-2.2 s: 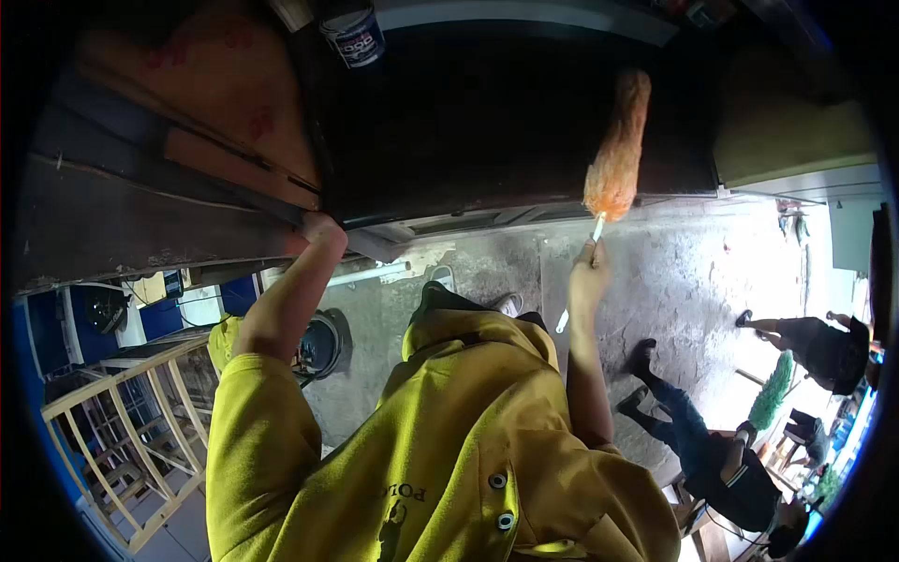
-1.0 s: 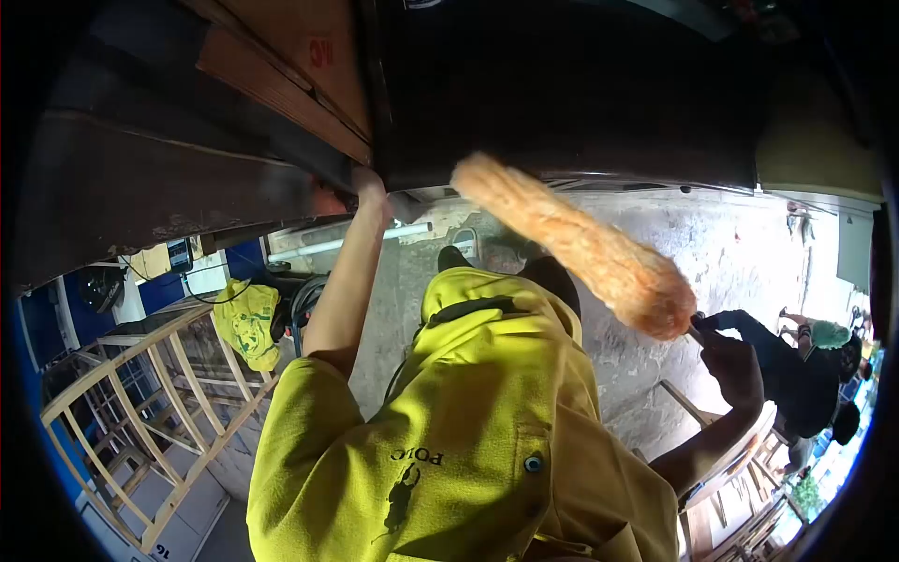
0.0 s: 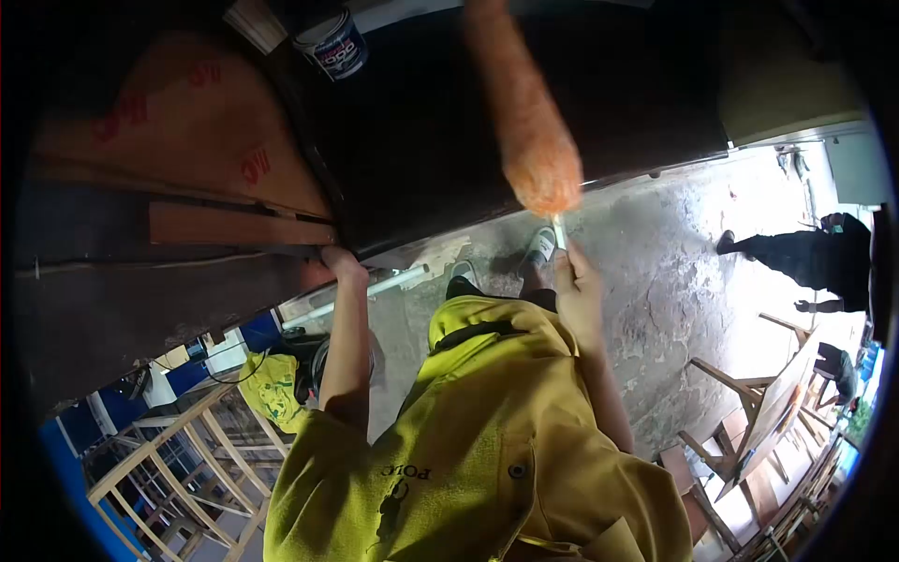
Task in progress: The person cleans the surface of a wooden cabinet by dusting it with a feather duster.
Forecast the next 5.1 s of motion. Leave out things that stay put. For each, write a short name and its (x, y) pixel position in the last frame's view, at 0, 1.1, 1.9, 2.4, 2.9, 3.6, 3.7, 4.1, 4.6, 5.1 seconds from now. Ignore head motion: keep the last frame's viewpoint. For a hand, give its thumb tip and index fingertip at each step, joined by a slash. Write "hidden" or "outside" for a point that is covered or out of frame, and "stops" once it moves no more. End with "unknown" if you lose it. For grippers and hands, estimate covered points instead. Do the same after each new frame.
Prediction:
orange feather duster: (532, 138) (660, 70) (681, 69) (690, 86) (674, 149) (729, 204) (715, 156) (658, 137) (602, 71) (750, 123)
left hand: (323, 237)/(329, 223) (295, 239)/(316, 223) (301, 215)/(311, 200) (284, 237)/(315, 218) (314, 229)/(329, 218) (318, 233)/(329, 224) (312, 235)/(322, 224) (292, 249)/(300, 235) (305, 244)/(314, 231) (307, 232)/(311, 232)
right hand: (562, 254)/(564, 238) (652, 127)/(648, 121) (660, 130)/(659, 116) (643, 134)/(652, 122) (619, 192)/(628, 183) (654, 238)/(660, 227) (654, 231)/(652, 221) (649, 224)/(648, 217) (635, 157)/(639, 143) (759, 203)/(749, 160)

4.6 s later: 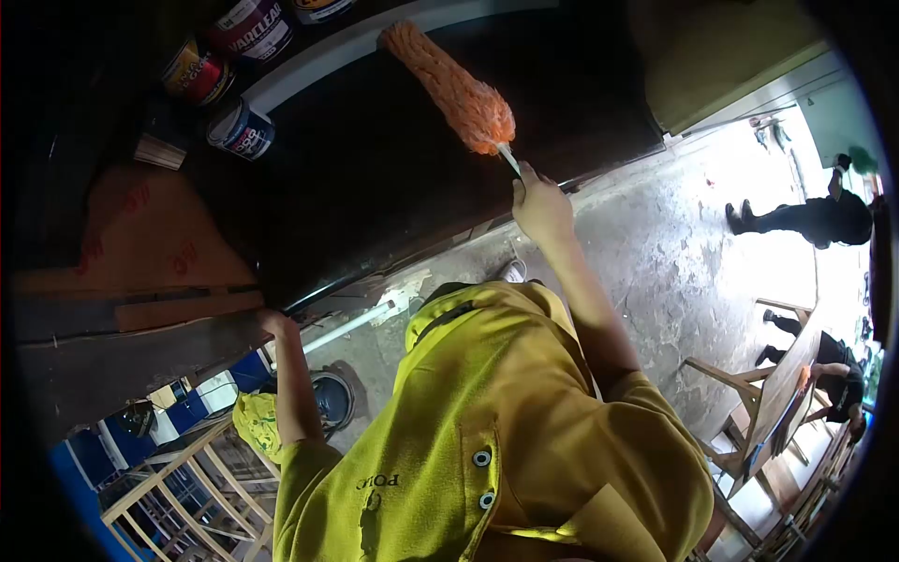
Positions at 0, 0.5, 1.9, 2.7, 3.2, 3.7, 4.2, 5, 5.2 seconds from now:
orange feather duster: (464, 101) (401, 175) (470, 103) (467, 113) (496, 121) (434, 143) (377, 191) (362, 257) (548, 146)
right hand: (519, 183)/(526, 166) (454, 277)/(418, 226) (528, 182)/(536, 171) (500, 195)/(503, 180) (493, 210)/(503, 193) (456, 231)/(457, 213) (422, 290)/(425, 270) (479, 307)/(475, 280) (568, 248)/(570, 232)

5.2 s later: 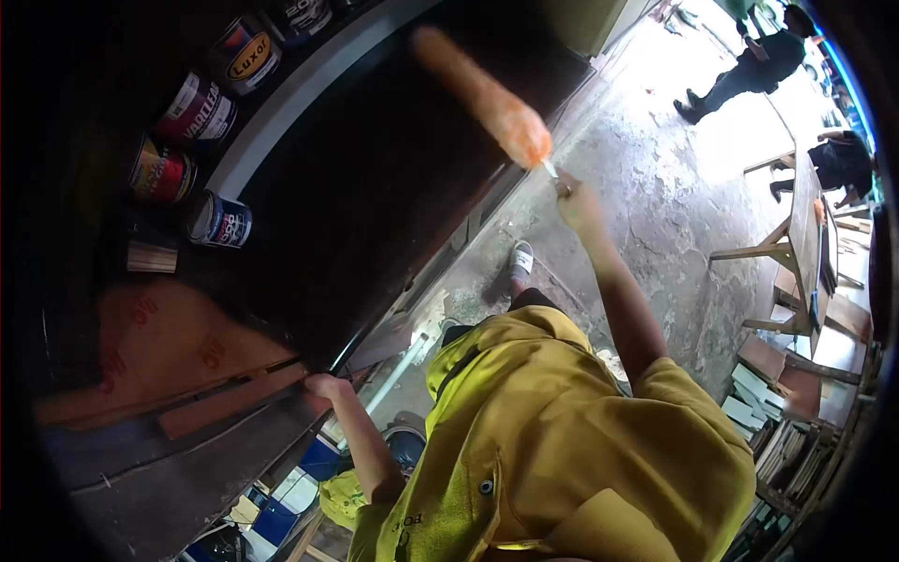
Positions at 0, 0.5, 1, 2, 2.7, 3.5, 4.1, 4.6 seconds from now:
orange feather duster: (499, 111) (548, 62) (472, 48) (310, 281) (339, 239) (526, 117) (515, 37) (358, 187)
right hand: (560, 188)/(554, 175) (588, 132)/(581, 122) (518, 105)/(509, 96) (403, 315)/(388, 299) (445, 279)/(429, 260) (589, 189)/(585, 177) (564, 82)/(560, 74) (468, 201)/(451, 184)

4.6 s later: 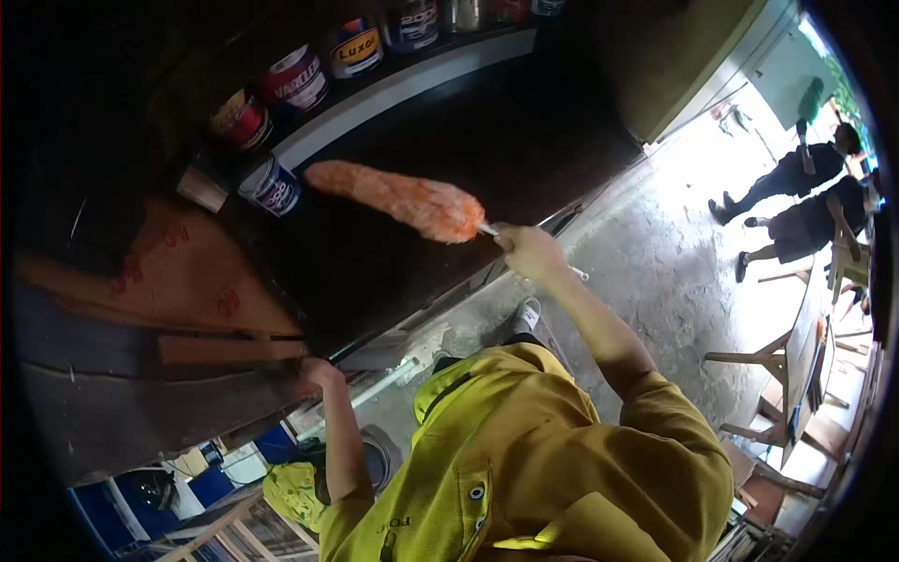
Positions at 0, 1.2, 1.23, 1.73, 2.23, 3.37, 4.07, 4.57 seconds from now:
orange feather duster: (414, 201) (414, 300) (424, 296) (484, 209) (626, 174) (482, 135) (349, 271) (366, 314)
left hand: (302, 351)/(304, 342) (299, 341)/(304, 326) (298, 339)/(306, 322) (295, 341)/(310, 327) (295, 344)/(316, 330) (295, 351)/(291, 340) (300, 348)/(299, 340) (302, 343)/(302, 336)
right hand: (508, 244)/(497, 225) (511, 359)/(508, 346) (525, 349)/(522, 338) (563, 292)/(561, 280) (639, 260)/(639, 256) (538, 194)/(539, 185) (438, 309)/(435, 295) (457, 367)/(453, 351)

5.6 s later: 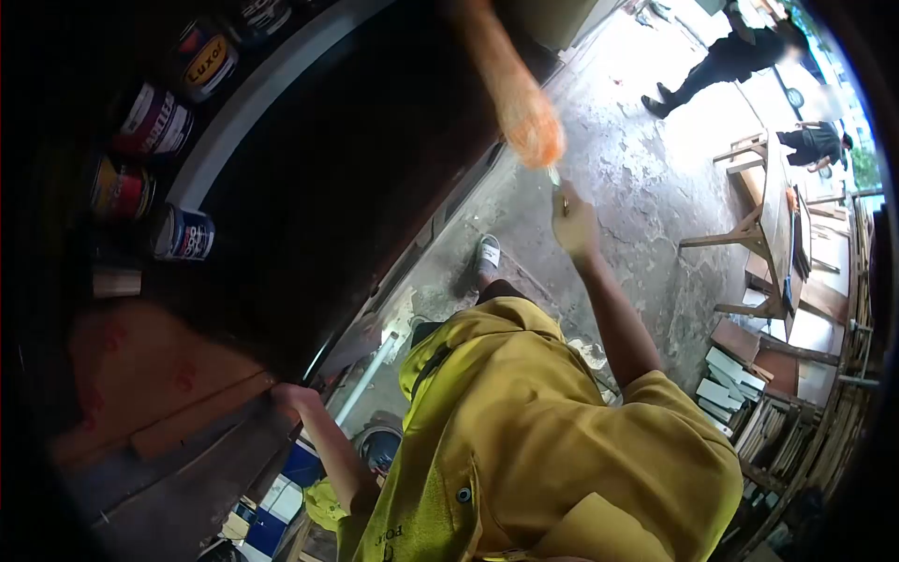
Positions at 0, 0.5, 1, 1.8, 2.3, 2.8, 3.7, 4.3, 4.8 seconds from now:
orange feather duster: (515, 93) (539, 75) (421, 36) (293, 288) (302, 331) (502, 105) (447, 30) (284, 201) (258, 255)
left hand: (273, 372)/(278, 361) (267, 381)/(273, 362) (288, 375)/(282, 376) (274, 378)/(270, 371) (268, 370)/(269, 352) (269, 375)/(273, 360) (296, 386)/(290, 383) (284, 381)/(281, 375) (273, 375)/(267, 366)
right hand: (565, 191)/(567, 182) (596, 134)/(592, 133) (459, 91)/(462, 84) (391, 281)/(389, 269) (407, 355)/(397, 344) (553, 204)/(552, 206) (496, 88)/(497, 90) (378, 204)/(382, 199) (341, 267)/(344, 258)

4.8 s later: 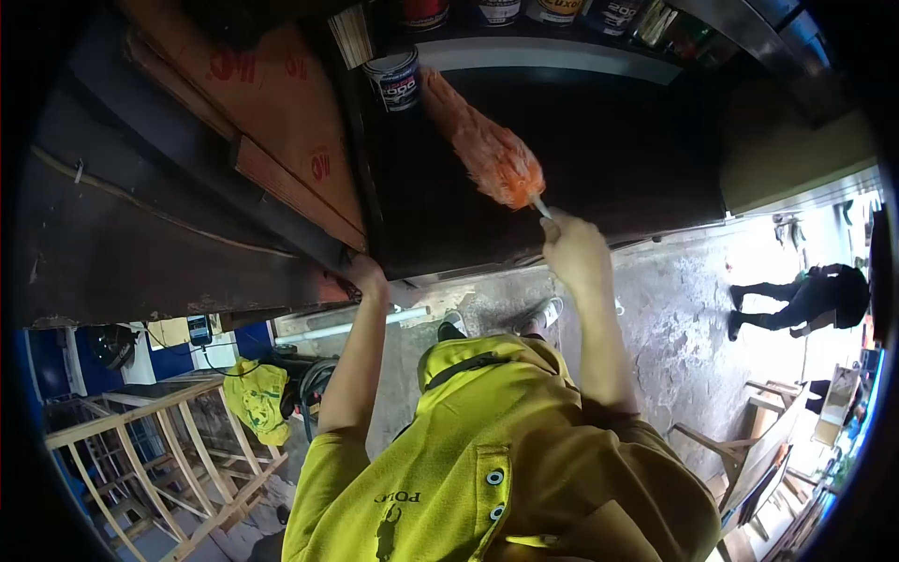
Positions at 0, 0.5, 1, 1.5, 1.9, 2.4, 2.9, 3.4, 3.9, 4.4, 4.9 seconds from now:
orange feather duster: (490, 152) (488, 193) (472, 194) (603, 160) (688, 169) (721, 300) (699, 243) (603, 134) (484, 167) (467, 227) (491, 212)
left hand: (348, 248)/(346, 237) (349, 247)/(348, 239) (345, 242)/(354, 238) (347, 243)/(359, 244) (359, 234)/(352, 237) (467, 204)/(455, 205) (514, 235)/(503, 235) (446, 243)/(436, 244) (345, 254)/(339, 254) (349, 243)/(354, 236) (350, 242)/(358, 235)
right hand: (549, 221)/(548, 218) (542, 272)/(542, 264) (526, 288)/(522, 276) (625, 243)/(620, 241) (663, 235)/(657, 231) (684, 358)/(686, 355) (683, 330)/(689, 323) (642, 209)/(640, 200) (548, 244)/(543, 229) (543, 311)/(544, 297) (567, 313)/(567, 288)

